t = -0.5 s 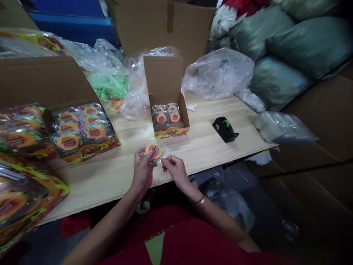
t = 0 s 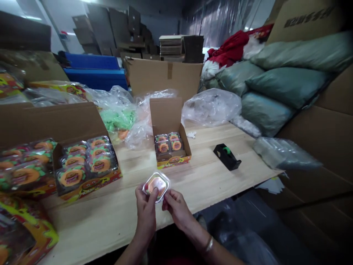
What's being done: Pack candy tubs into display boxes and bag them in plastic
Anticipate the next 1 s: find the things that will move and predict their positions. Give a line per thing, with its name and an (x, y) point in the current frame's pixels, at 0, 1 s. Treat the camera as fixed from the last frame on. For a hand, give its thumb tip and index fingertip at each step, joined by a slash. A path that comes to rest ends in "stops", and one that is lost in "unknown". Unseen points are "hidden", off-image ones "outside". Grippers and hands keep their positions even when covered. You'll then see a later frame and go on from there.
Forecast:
burger candy tub: (156, 186) (166, 156)
left hand: (156, 188)/(149, 186) (145, 205)/(143, 210)
right hand: (164, 194)/(164, 203) (166, 159)/(165, 152)

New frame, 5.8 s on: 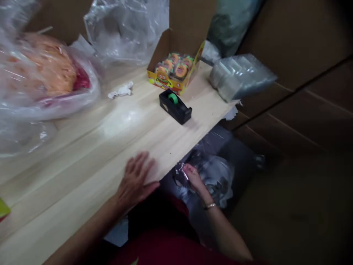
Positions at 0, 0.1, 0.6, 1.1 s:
clear plastic bag: (182, 177) (185, 194) (141, 208) (96, 185)
left hand: (159, 182)/(156, 161) (169, 201)/(171, 179) (119, 210)/(122, 212) outside
right hand: (183, 166)/(183, 174) (185, 183)/(185, 190) (172, 204)/(174, 209) (186, 148)/(188, 154)

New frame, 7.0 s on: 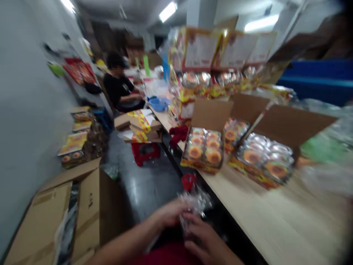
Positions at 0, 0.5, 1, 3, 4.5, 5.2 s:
clear plastic bag: (193, 206) (162, 184) (175, 191) (214, 228) outside outside
right hand: (185, 250)/(181, 244) (199, 210)/(193, 204) (201, 182)/(199, 185) outside outside outside

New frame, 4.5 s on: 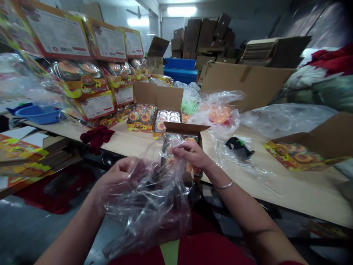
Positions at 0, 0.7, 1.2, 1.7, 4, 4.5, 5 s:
clear plastic bag: (150, 202) (168, 194) (163, 186) (171, 198) (168, 204) (189, 195) (183, 192)
right hand: (176, 152)/(174, 157) (189, 152)/(184, 144) (201, 164)/(191, 160) (204, 155)/(203, 158) (205, 192)/(201, 198) (212, 168)/(205, 170) (200, 138)/(197, 145)

